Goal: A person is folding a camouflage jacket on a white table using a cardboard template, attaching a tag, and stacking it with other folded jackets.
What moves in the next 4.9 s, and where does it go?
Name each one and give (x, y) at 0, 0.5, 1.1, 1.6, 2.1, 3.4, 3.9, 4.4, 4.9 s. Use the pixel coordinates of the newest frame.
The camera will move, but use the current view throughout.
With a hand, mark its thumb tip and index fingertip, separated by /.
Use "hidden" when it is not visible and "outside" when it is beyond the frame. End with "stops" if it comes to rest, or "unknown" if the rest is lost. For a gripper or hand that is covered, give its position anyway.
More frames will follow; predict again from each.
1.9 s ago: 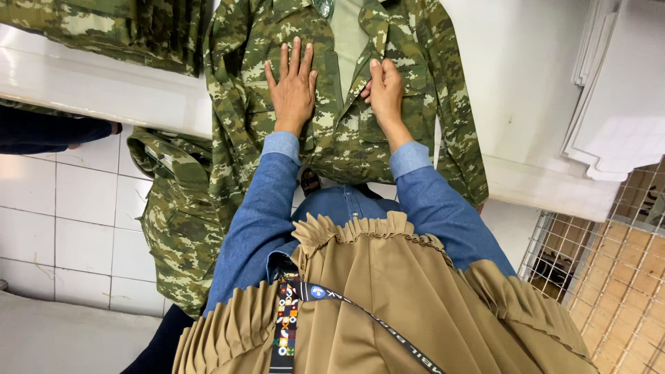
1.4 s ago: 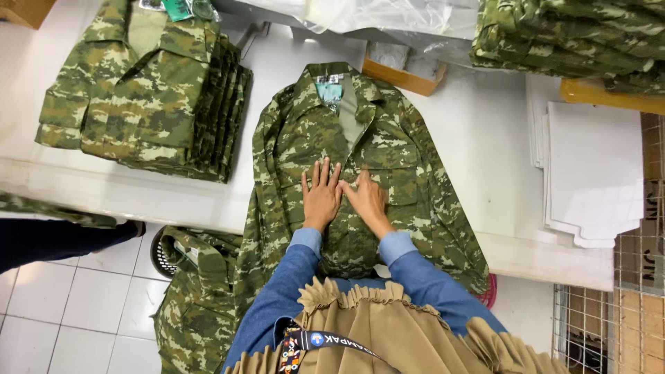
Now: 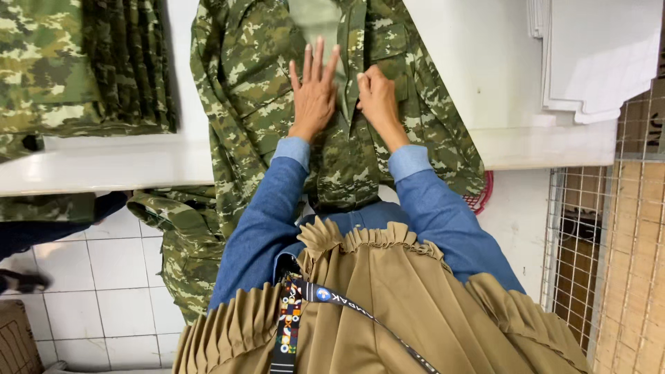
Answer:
camouflage jacket: (338, 93) (336, 80) (342, 78) (339, 94) (340, 94) (362, 97) (360, 93) (366, 85) (366, 83)
left hand: (329, 76)/(338, 43) (343, 76)/(364, 54) (342, 50)/(357, 28) (375, 107)/(368, 64) (383, 106)/(373, 61) (396, 110)/(380, 66) (384, 77)/(374, 71) (384, 76)/(375, 74) (385, 73)/(379, 57)
right hand: (360, 75)/(361, 85) (348, 147)/(358, 151) (364, 121)/(367, 114) (374, 114)/(375, 120) (398, 140)/(400, 128) (478, 103)/(464, 96) (403, 85)/(403, 92) (417, 77)/(423, 60) (414, 82)/(406, 74)

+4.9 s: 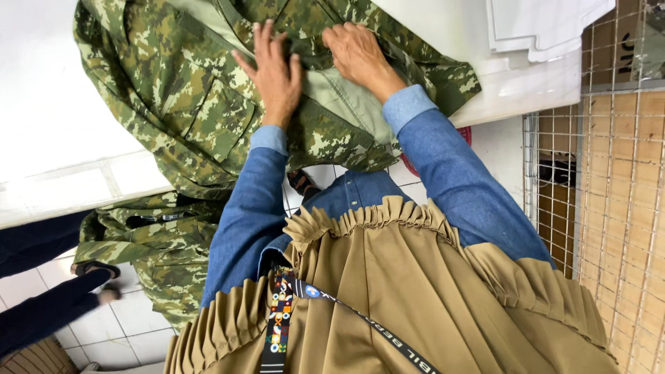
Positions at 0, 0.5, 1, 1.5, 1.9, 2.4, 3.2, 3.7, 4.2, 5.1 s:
camouflage jacket: (281, 62) (285, 68) (299, 81) (287, 77) (295, 94) (313, 120) (315, 121) (309, 121) (311, 126) (316, 129)
left hand: (296, 47)/(288, 29) (317, 56)/(321, 51) unknown
right hand: (336, 51)/(324, 44) (339, 60)/(340, 52) (358, 40)/(355, 52) (407, 83)/(411, 80) (392, 110)/(406, 110) (435, 93)/(434, 88) (387, 152)/(387, 145) (371, 171)/(380, 163) stops

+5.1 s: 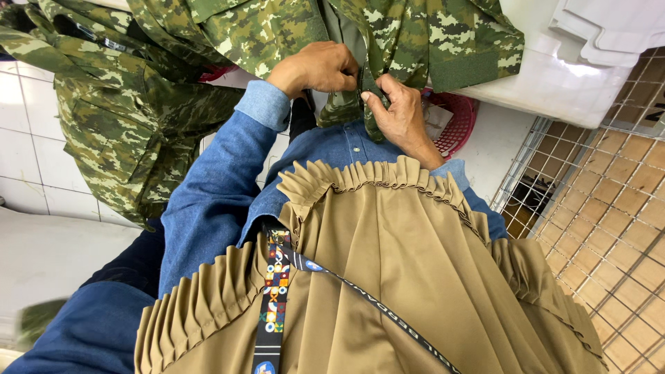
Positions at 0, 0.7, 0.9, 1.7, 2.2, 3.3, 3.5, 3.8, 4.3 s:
camouflage jacket: (332, 23) (343, 19) (347, 24) (353, 35) (352, 31) outside outside outside outside
left hand: (349, 87)/(344, 94) (348, 108)/(335, 100) (346, 104)/(328, 96) (335, 108)/(337, 113) (347, 110)/(347, 116) (372, 145)/(367, 143) (364, 123)/(366, 108) (288, 16)/outside outside
right hand: (367, 98)/(382, 102) (364, 84)/(385, 96) (356, 92)/(380, 100) (351, 93)/(373, 100) (360, 105)/(358, 86) unknown

